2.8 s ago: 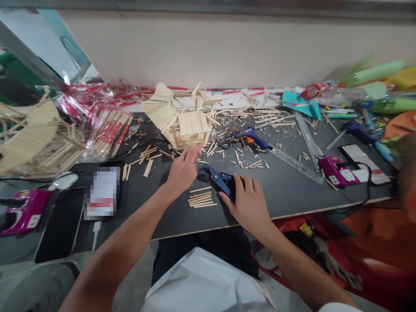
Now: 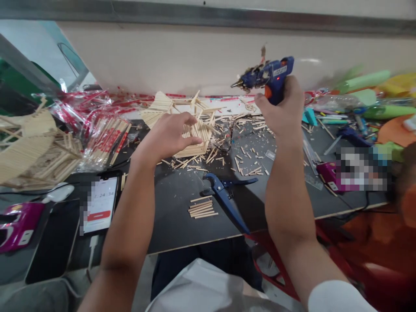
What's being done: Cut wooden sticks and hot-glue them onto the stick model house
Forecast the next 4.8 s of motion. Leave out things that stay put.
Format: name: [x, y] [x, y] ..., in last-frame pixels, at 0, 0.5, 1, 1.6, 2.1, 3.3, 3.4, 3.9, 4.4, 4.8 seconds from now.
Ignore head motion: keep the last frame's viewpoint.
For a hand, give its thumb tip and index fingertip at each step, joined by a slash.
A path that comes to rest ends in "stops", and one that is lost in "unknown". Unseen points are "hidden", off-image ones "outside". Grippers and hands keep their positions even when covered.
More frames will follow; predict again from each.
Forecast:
blue hot glue gun with orange trigger: [270, 75] [242, 96] [231, 105] [231, 104] [232, 102] [234, 97] [234, 97] [243, 94] [246, 95] [251, 111]
short wooden stick: [198, 130] [201, 131] [202, 132] [201, 131] [201, 132] [206, 130] [207, 129] [209, 128] [210, 131] [209, 132]
left hand: [203, 141]/[196, 126] [203, 141]/[199, 125] [204, 142]/[200, 126] [204, 142]/[200, 126] [204, 142]/[199, 126] [209, 140]/[206, 123] [210, 139]/[206, 122] [214, 138]/[212, 122] [218, 139]/[212, 126] [215, 142]/[212, 127]
right hand: [255, 95]/[266, 95] [240, 111]/[248, 105] [230, 118]/[240, 113] [230, 117]/[238, 111] [232, 115]/[236, 110] [234, 109]/[237, 104] [234, 109]/[237, 104] [242, 110]/[244, 100] [246, 111]/[247, 104] [248, 125]/[259, 122]

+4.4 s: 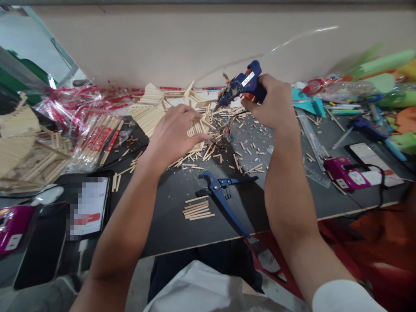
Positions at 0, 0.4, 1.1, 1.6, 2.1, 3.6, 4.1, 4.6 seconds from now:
blue hot glue gun with orange trigger: [244, 83] [250, 102] [243, 135] stops
left hand: [212, 135]/[205, 120] [209, 138]/[205, 122] [206, 138]/[204, 120] [201, 140]/[202, 118] stops
right hand: [244, 102]/[245, 94] [247, 118]/[259, 114] [226, 120]/[226, 111] [205, 138]/[199, 124] stops

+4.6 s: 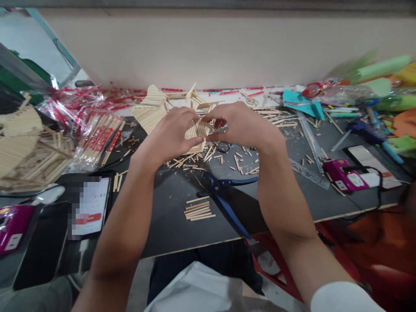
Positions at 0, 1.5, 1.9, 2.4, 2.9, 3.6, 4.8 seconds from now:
left hand: [204, 139]/[204, 122] [184, 129]/[182, 134] [174, 136]/[186, 143] [186, 178]/[189, 179] [178, 173]/[188, 168] [176, 165]/[178, 164] [177, 167]/[175, 168]
right hand: [208, 138]/[202, 128] [214, 126]/[215, 126] [231, 126]/[224, 131] [235, 149]/[237, 147] [247, 137]/[245, 135] [215, 151]/[212, 153] [210, 156]/[208, 159]

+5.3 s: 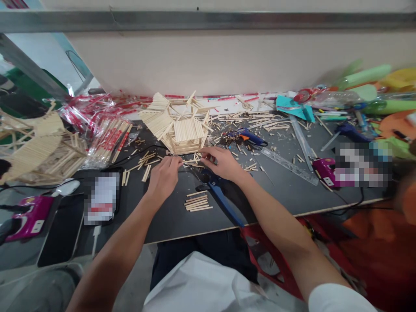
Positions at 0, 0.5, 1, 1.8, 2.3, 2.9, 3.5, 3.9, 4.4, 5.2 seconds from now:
short wooden stick: [189, 161] [190, 161] [195, 152] [209, 131] [206, 132] [205, 131] [205, 132] [205, 132] [209, 132] [196, 161]
left hand: [180, 162]/[181, 164] [186, 162]/[185, 156] [203, 152]/[205, 154] [214, 131]/[218, 144] [210, 134]/[216, 142] [208, 136]/[212, 141] [206, 139]/[210, 140] [206, 139]/[207, 142] [211, 143]/[210, 149] [197, 164]/[193, 173]
right hand: [203, 158]/[199, 154] [197, 165]/[197, 167] [200, 163]/[203, 166] [207, 128]/[208, 128] [199, 125]/[204, 126] [199, 124]/[203, 124] [198, 125]/[204, 126] [199, 126]/[205, 125] [210, 126]/[215, 128] [200, 162]/[198, 165]

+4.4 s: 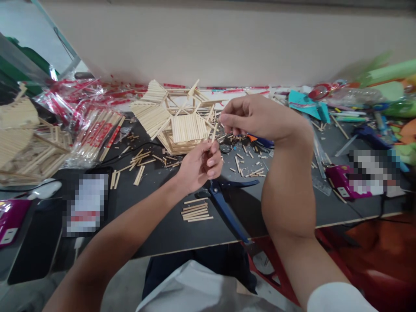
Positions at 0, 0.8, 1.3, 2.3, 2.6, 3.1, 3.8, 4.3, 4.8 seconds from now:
blue pipe cutter: [219, 192] [219, 192] [219, 192] [219, 193] [222, 193] [216, 180] [208, 180] [206, 179] [210, 180]
short wooden stick: [214, 133] [196, 165] [196, 167] [184, 155] [190, 160] [194, 163] [196, 166] [196, 167] [199, 168]
left hand: [216, 145]/[214, 154] [197, 169]/[192, 179] [195, 164]/[192, 177] [185, 157]/[191, 154] [187, 162]/[192, 162] [192, 166]/[196, 168] [191, 169]/[195, 171] stops
right hand: [216, 126]/[222, 128] [202, 167]/[198, 170] [202, 166]/[198, 168] [218, 198]/[224, 174] [232, 209]/[236, 185] [223, 195]/[218, 198] [214, 195]/[210, 194] [212, 189]/[215, 203] [215, 191]/[219, 203]

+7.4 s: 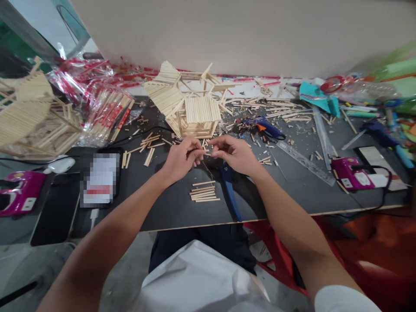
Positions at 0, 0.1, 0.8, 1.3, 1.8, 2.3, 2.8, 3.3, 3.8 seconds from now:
blue hot glue gun with orange trigger: [262, 125] [262, 125] [256, 127] [280, 100] [249, 74] [242, 77] [242, 78] [246, 73] [247, 72]
short wooden stick: [202, 152] [201, 147] [202, 148] [201, 145] [196, 143] [194, 141] [198, 143] [201, 148] [201, 148]
left hand: [203, 150]/[201, 151] [198, 146]/[201, 142] [198, 149]/[204, 146] [198, 149]/[203, 144] [196, 147]/[201, 142] [200, 146]/[201, 137] [202, 149]/[204, 137] [204, 157]/[205, 142] [207, 157]/[204, 142]
right hand: [211, 153]/[209, 145] [216, 146]/[213, 142] [255, 133]/[264, 127] [264, 110]/[268, 111] [245, 94]/[255, 84] [240, 97]/[251, 87] [240, 97]/[250, 88] [240, 92]/[248, 83] [241, 88]/[250, 82]

